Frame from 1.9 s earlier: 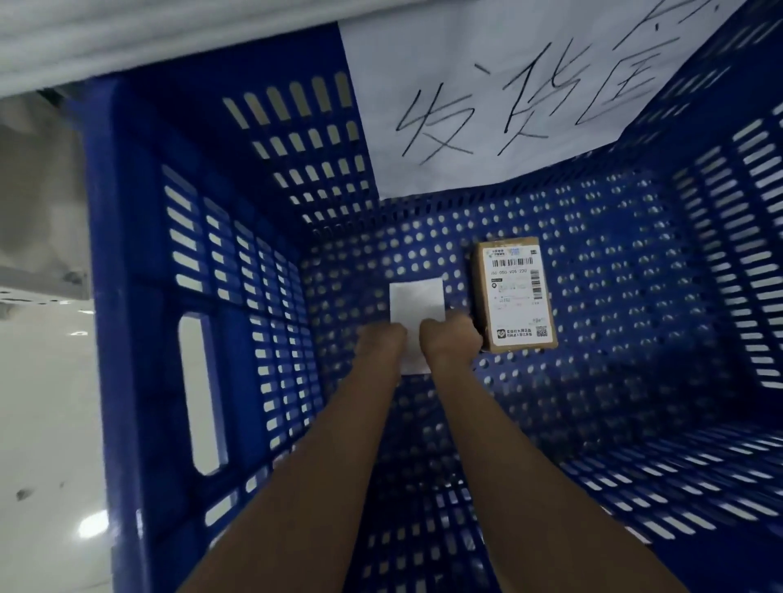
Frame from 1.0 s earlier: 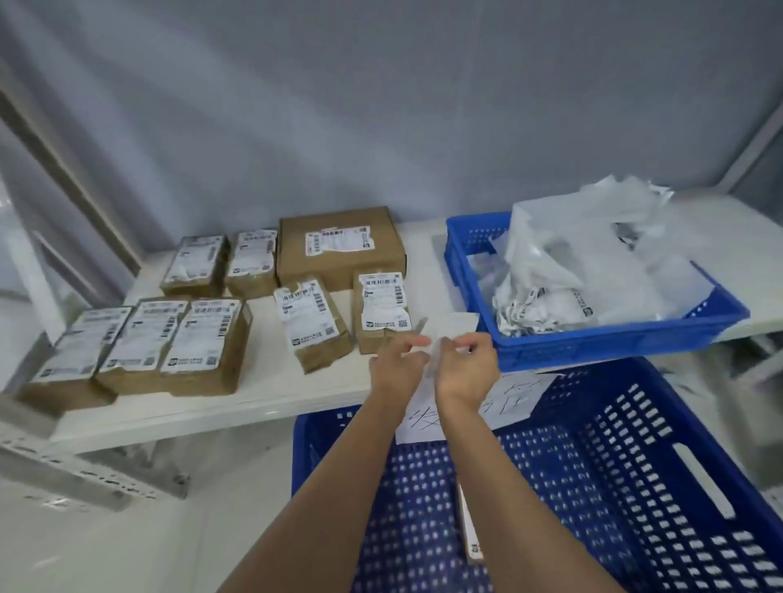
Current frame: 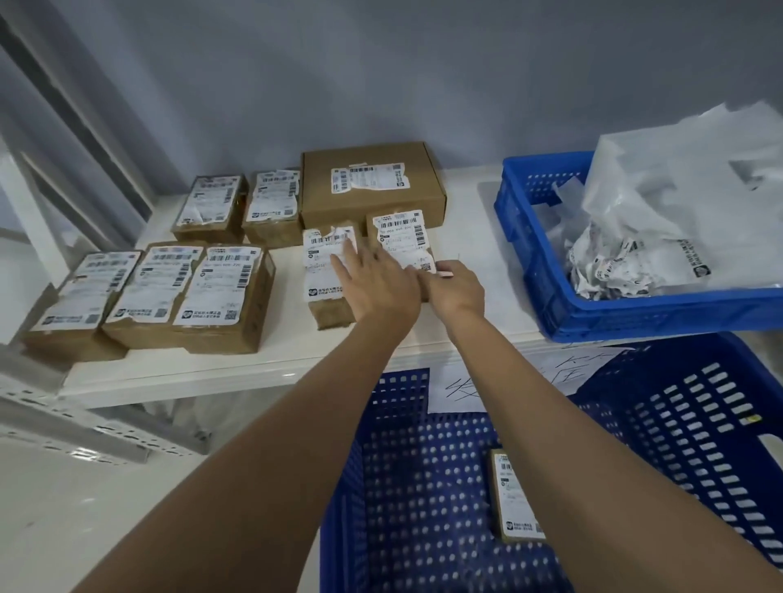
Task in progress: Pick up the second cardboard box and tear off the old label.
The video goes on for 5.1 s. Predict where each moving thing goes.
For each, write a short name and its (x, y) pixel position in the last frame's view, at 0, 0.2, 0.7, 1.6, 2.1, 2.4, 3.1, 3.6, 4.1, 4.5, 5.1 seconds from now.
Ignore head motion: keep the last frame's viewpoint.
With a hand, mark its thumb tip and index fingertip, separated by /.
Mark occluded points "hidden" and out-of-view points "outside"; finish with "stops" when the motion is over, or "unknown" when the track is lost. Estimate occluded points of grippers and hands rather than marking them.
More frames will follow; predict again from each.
small cardboard box with shipping label: (401, 251) (408, 267) (360, 348) hidden hidden hidden hidden hidden hidden hidden hidden
left hand: (404, 261)/(369, 242) (414, 265)/(393, 251) (346, 369)/(332, 334) unknown
right hand: (417, 267)/(426, 271) (429, 282)/(430, 273) (419, 359)/(430, 336) unknown

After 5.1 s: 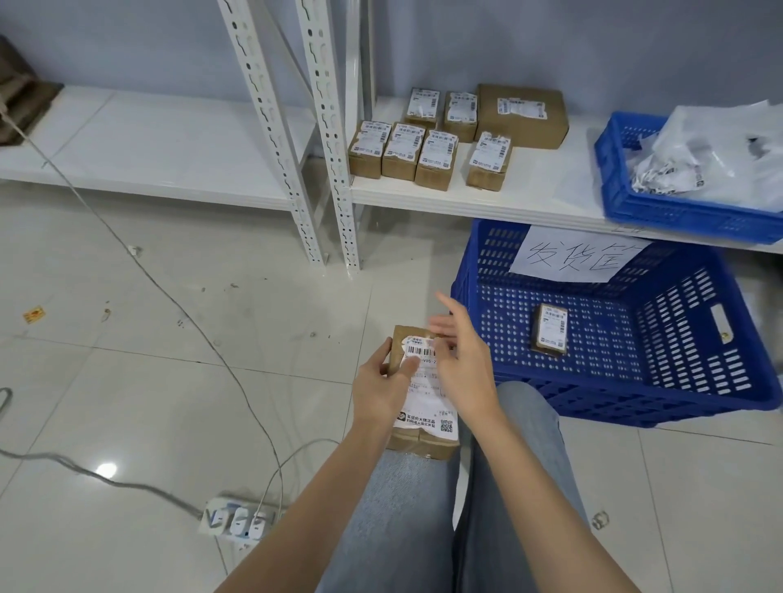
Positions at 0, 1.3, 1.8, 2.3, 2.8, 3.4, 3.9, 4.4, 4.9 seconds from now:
right hand: (434, 342)/(428, 303) (425, 350)/(417, 323) (421, 343)/(419, 341) (424, 349)/(423, 352) (428, 352)/(425, 354) (435, 345)/(435, 347) (439, 361)/(436, 361) (450, 357)/(463, 321) (436, 365)/(438, 366)

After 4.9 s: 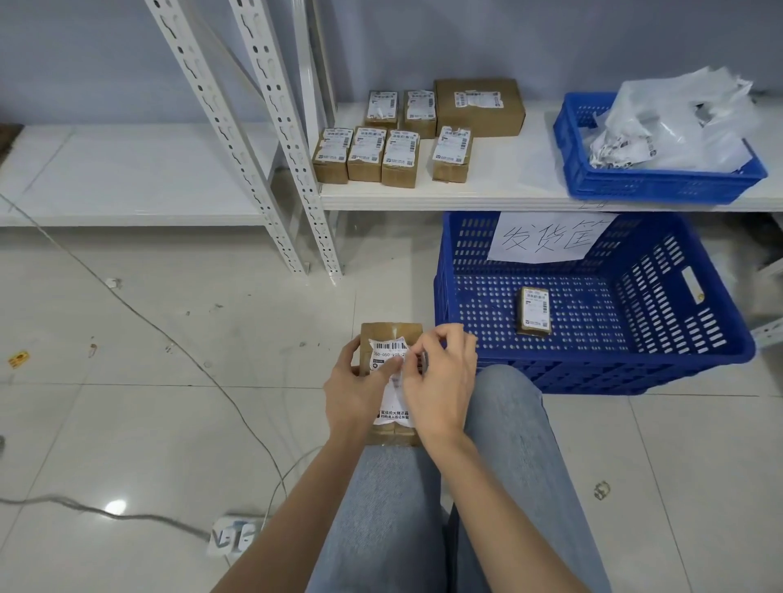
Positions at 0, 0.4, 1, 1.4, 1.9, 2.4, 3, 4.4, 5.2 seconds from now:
left hand: (394, 354)/(366, 336) (395, 353)/(368, 334) (364, 348)/(366, 327) (369, 339)/(369, 326) (374, 338)/(373, 323) (371, 345)/(369, 329) (377, 339)/(375, 324) (369, 345)/(370, 332) (365, 347)/(357, 335)
right hand: (411, 358)/(412, 358) (408, 350)/(423, 342) (382, 344)/(373, 340) (391, 353)/(384, 353) (396, 353)/(396, 303) (390, 346)/(389, 341) (404, 341)/(400, 318) (402, 363)/(405, 365) (414, 362)/(414, 367)

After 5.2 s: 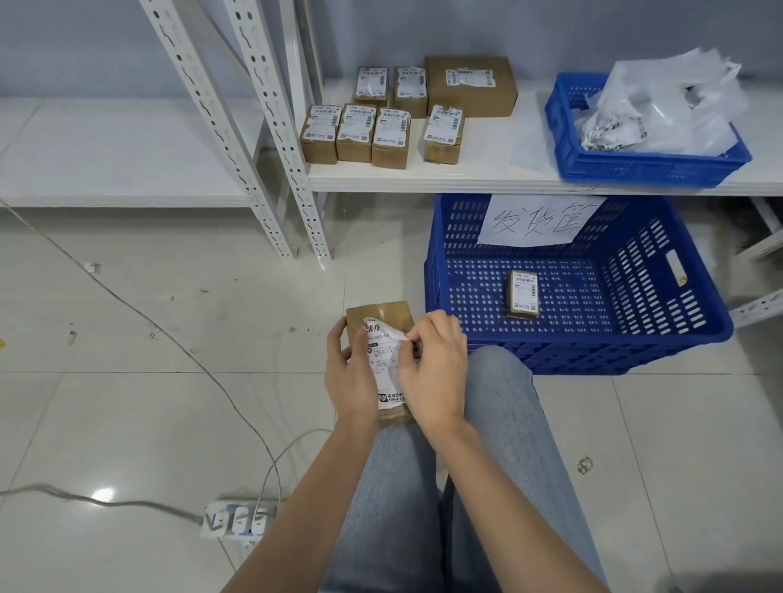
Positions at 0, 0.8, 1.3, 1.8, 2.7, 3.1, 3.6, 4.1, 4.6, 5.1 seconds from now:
left hand: (359, 329)/(350, 317) (364, 325)/(356, 311) (368, 332)/(360, 310) (350, 318)/(342, 328) (336, 332)/(343, 334) (337, 336)/(340, 340) (351, 329)/(340, 340) (354, 331)/(343, 346) (356, 330)/(344, 345) (361, 327)/(347, 343)
right hand: (409, 343)/(409, 348) (397, 343)/(413, 328) (398, 348)/(432, 300) (382, 349)/(388, 346) (390, 317)/(384, 298) (353, 346)/(361, 347) (366, 351)/(360, 347) (368, 341)/(364, 345) (368, 342)/(364, 343) (377, 337)/(374, 338)

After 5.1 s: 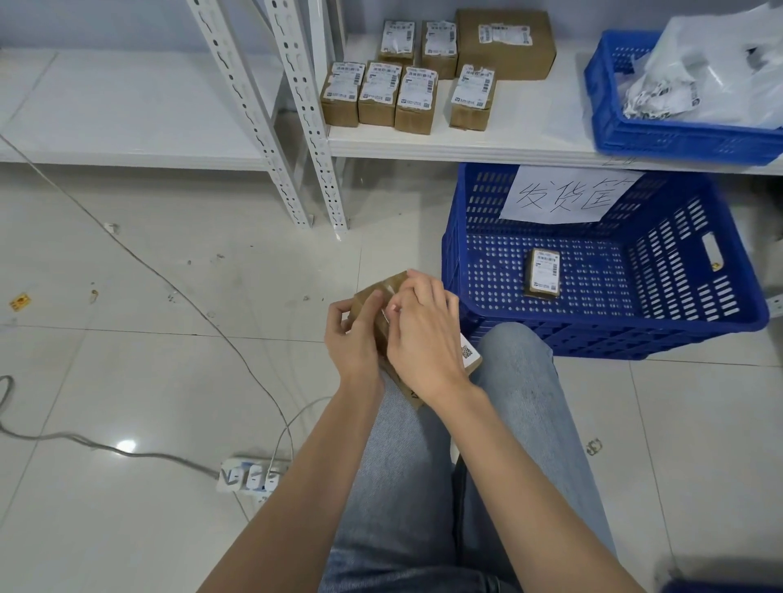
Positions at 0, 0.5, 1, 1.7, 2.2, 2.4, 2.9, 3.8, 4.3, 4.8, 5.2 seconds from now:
left hand: (382, 296)/(367, 311) (386, 293)/(370, 306) (405, 277)/(384, 291) (394, 292)/(379, 303) (396, 292)/(383, 302) (393, 294)/(382, 304) (384, 294)/(380, 301) (401, 299)/(385, 298) (394, 298)/(383, 295) (387, 295)/(374, 289) (408, 294)/(368, 295)
right hand: (397, 307)/(394, 307) (394, 301)/(393, 305) (418, 299)/(413, 303) (408, 307)/(404, 293) (403, 310)/(400, 313) (402, 317)/(398, 320) (410, 309)/(405, 318) (409, 323)/(412, 333) (408, 329)/(417, 337) (439, 308)/(435, 277) (438, 316)/(434, 310)

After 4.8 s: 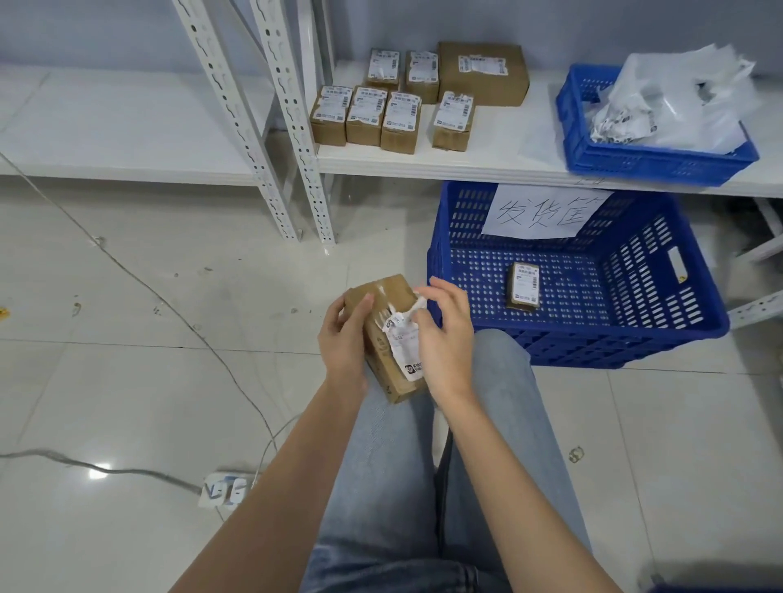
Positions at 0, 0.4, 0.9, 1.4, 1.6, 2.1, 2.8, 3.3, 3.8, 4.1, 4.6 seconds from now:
small cardboard box with shipping label: (391, 337) (385, 336) (376, 335) (388, 332) (388, 332) (384, 336) (385, 326) stops
left hand: (372, 300)/(360, 295) (391, 300)/(353, 301) (370, 304)/(340, 314) (362, 307)/(338, 326) (369, 299)/(356, 274) (382, 295)/(365, 302) (380, 291)/(364, 296) (377, 290)/(360, 298) (357, 279)/(361, 290) (357, 286)/(359, 296) (359, 298)/(357, 291)
right hand: (421, 312)/(416, 282) (420, 320)/(416, 315) (394, 330)/(403, 307) (424, 305)/(421, 306) (417, 303)/(414, 305) (417, 321)/(408, 316) (407, 317)/(416, 335) (420, 316)/(432, 326) (383, 323)/(431, 300) (397, 325)/(409, 333) (411, 291)/(423, 300)

